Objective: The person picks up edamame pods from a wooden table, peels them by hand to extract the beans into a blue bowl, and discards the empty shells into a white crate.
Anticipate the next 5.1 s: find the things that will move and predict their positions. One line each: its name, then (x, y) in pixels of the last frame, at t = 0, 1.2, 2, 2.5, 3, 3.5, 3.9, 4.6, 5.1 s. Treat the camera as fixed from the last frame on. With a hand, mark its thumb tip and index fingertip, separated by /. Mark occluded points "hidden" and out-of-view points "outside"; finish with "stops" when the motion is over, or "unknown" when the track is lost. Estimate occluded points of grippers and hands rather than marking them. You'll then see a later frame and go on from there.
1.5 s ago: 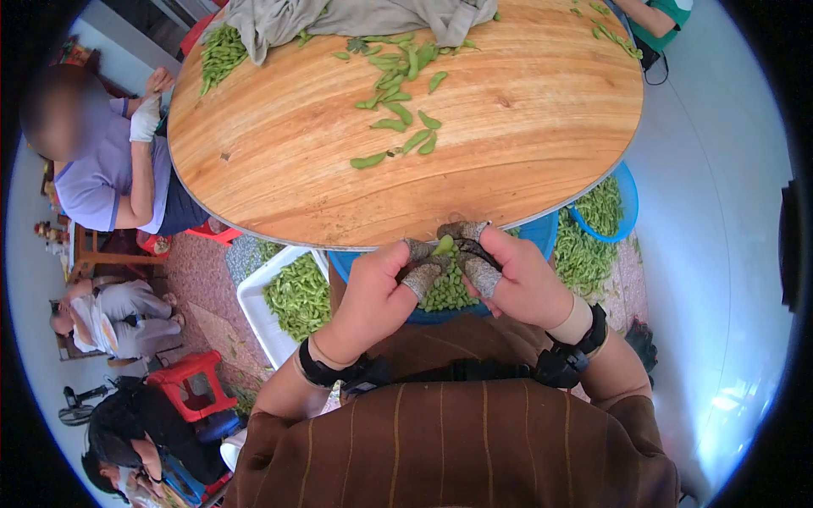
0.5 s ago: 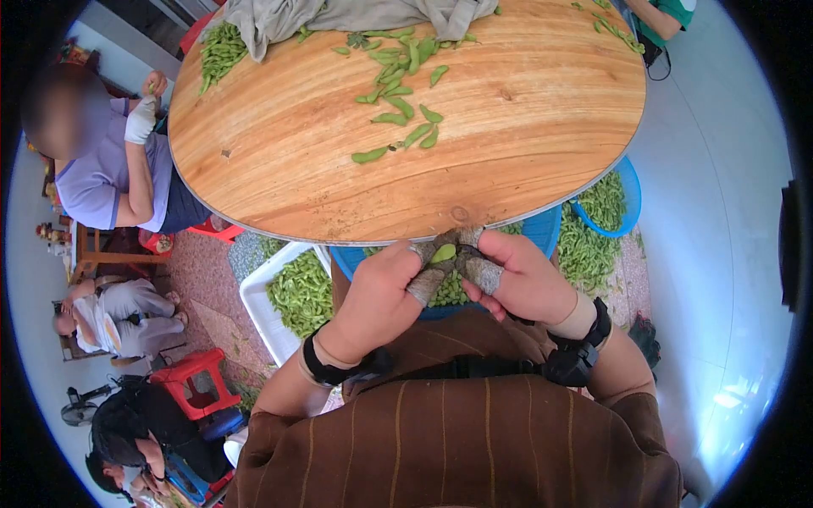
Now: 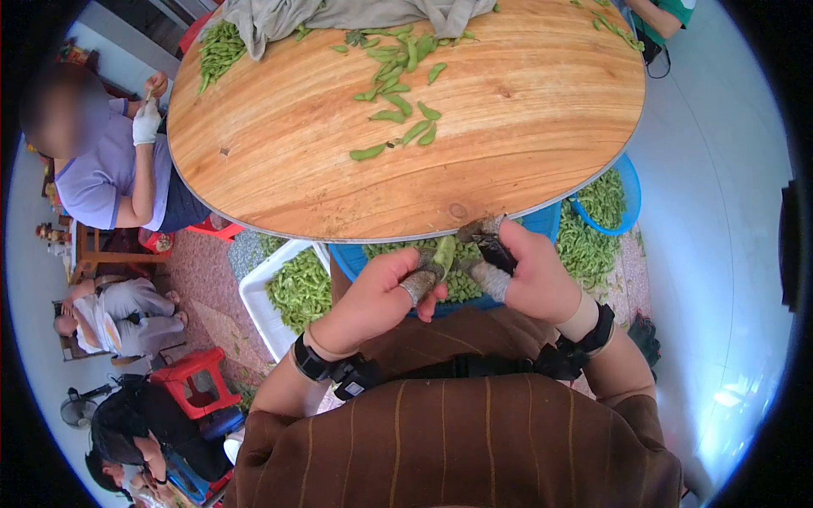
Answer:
green edamame pod: (367, 152) (367, 152) (348, 181) (338, 198) hidden hidden hidden (412, 257) (430, 233)
left hand: (436, 274)/(444, 280) (418, 301)/(425, 278) (384, 157)/(387, 145) (343, 206)/(347, 172) (318, 162)/(330, 136) (278, 306)/(286, 278) (336, 246)/(351, 228) (394, 255)/(412, 220) (405, 243)/(419, 205)
right hand: (472, 264)/(475, 240) (461, 296)/(466, 282) (474, 300)/(468, 286) (462, 294)/(457, 281) (463, 299)/(461, 288) (453, 296)/(454, 284) (454, 296)/(452, 284) (435, 275)/(434, 246) (453, 246)/(450, 223)

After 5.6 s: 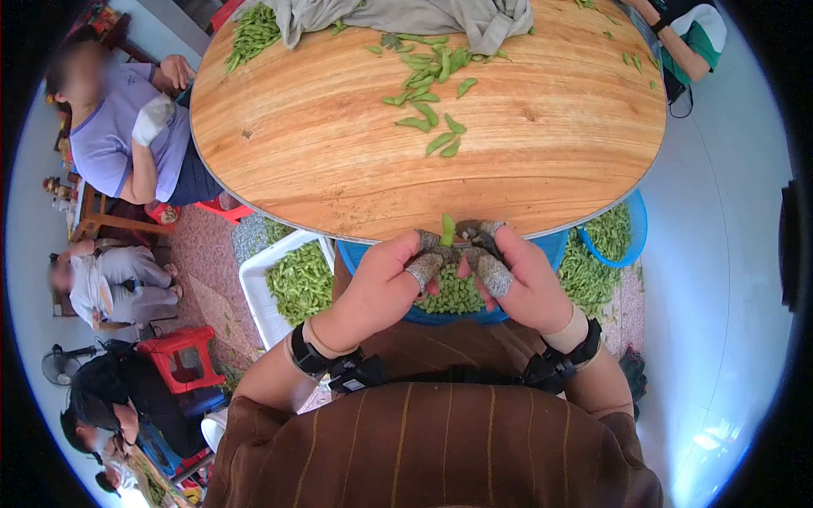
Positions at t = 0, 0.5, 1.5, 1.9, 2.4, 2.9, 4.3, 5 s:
green edamame pod: (447, 230) (454, 237) (444, 276) (456, 278) (454, 290) (415, 286) hidden hidden
green edamame pod: (451, 149) (451, 149) (451, 149) (451, 149) (451, 149) (451, 149) (445, 242) (453, 269)
left hand: (433, 264)/(445, 262) (428, 266)/(444, 260) (425, 284)/(436, 296) (437, 302)/(444, 302) (426, 315)/(438, 315) (392, 305)/(396, 296) (418, 263)/(435, 251) (429, 261)/(451, 265)
right hand: (475, 256)/(468, 241) (478, 272)/(464, 253) (466, 292)/(450, 288) (469, 293)/(477, 272) (465, 307)/(477, 283) (459, 294)/(461, 279) (464, 268)/(450, 256) (457, 285)/(453, 259)

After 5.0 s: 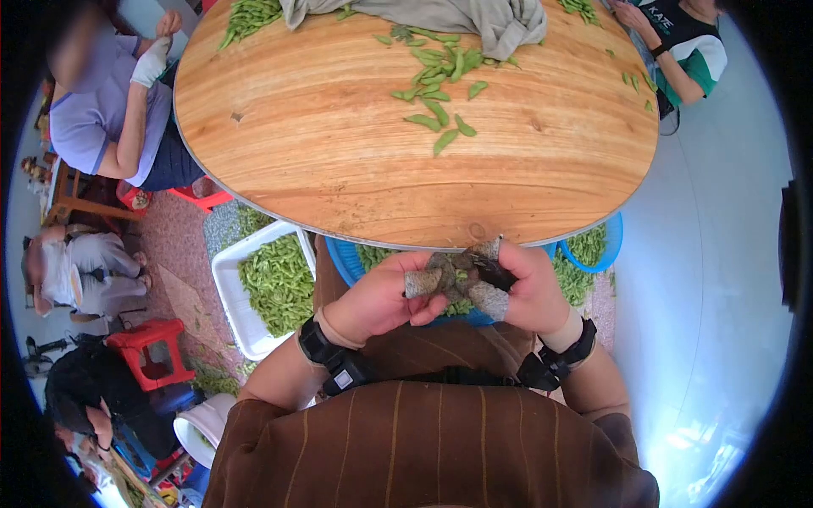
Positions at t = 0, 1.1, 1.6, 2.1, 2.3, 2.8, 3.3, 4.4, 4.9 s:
green edamame pod: (445, 141) (445, 141) (451, 140) (478, 233) (487, 243) (481, 237) (468, 253) (470, 276) (473, 282)
left hand: (442, 266)/(461, 271) (290, 296)/(285, 286) (436, 153)/(434, 140) (470, 257)/(480, 244) (467, 264)/(481, 252) (458, 256)/(469, 241) (456, 269)/(459, 254) (443, 286)/(456, 282) (464, 301)/(466, 286)
right hand: (469, 292)/(466, 265) (453, 296)/(458, 283) (478, 307)/(484, 290) (504, 272)/(497, 237) (508, 271)/(495, 225) (508, 267)/(489, 241) (498, 268)/(489, 266) (502, 291)/(509, 275) (491, 302)/(486, 290)

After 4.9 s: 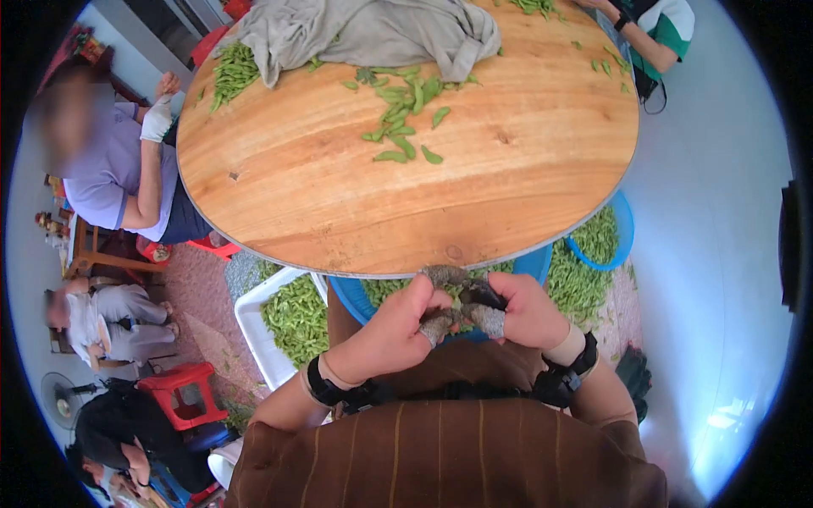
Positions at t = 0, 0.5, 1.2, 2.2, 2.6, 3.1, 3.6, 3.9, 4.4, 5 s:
green edamame pod: (455, 300) (429, 311) hidden hidden hidden hidden hidden hidden hidden hidden
green edamame pod: (432, 155) (432, 155) (417, 208) hidden hidden hidden hidden hidden hidden hidden
green edamame pod: (390, 156) (390, 156) (390, 156) (410, 228) (410, 229) (422, 247) (424, 239) (421, 238) (420, 255) (417, 251)
left hand: (445, 319)/(444, 305) (415, 332)/(412, 314) (339, 311)/(340, 299) (384, 257)/(384, 242) (387, 259)/(397, 257) (392, 283)/(394, 272) (382, 276)/(402, 260) (386, 277)/(397, 260) (392, 281)/(393, 273) (388, 285)/(386, 275)
right hand: (467, 317)/(464, 306) (463, 326)/(468, 309) (419, 222)/(432, 209) (419, 224)/(420, 209) (419, 262)/(409, 255) (421, 270)/(395, 241) (425, 269)/(400, 247) (427, 269)/(402, 239) (422, 272)/(398, 257) (419, 272)/(401, 258)

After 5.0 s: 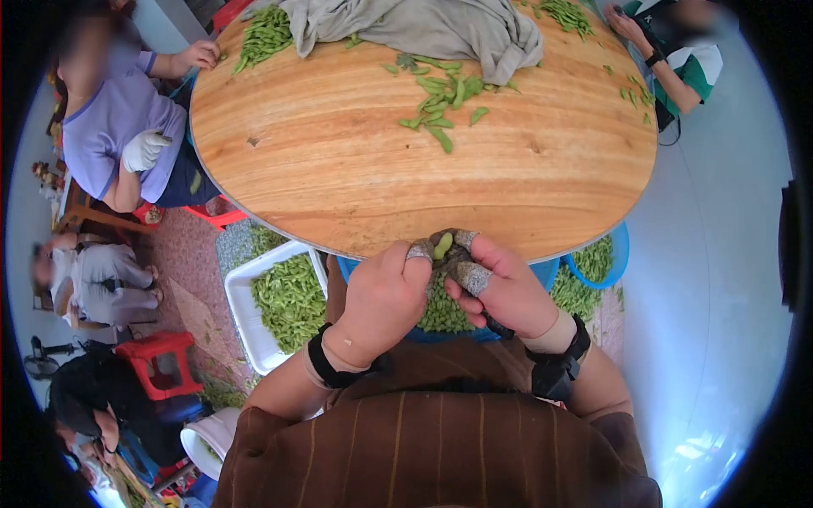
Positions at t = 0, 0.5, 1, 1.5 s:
green edamame pod: (442, 245) (454, 276) (362, 294) hidden
green edamame pod: (441, 137) (441, 137) (441, 137) (425, 170)
left hand: (415, 276)/(416, 266) (431, 297)/(435, 294) (345, 316)/(349, 305) (371, 282)/(369, 263)
right hand: (454, 267)/(435, 251) (464, 289)/(473, 261) (457, 285)/(466, 270) (448, 186)/(460, 177)

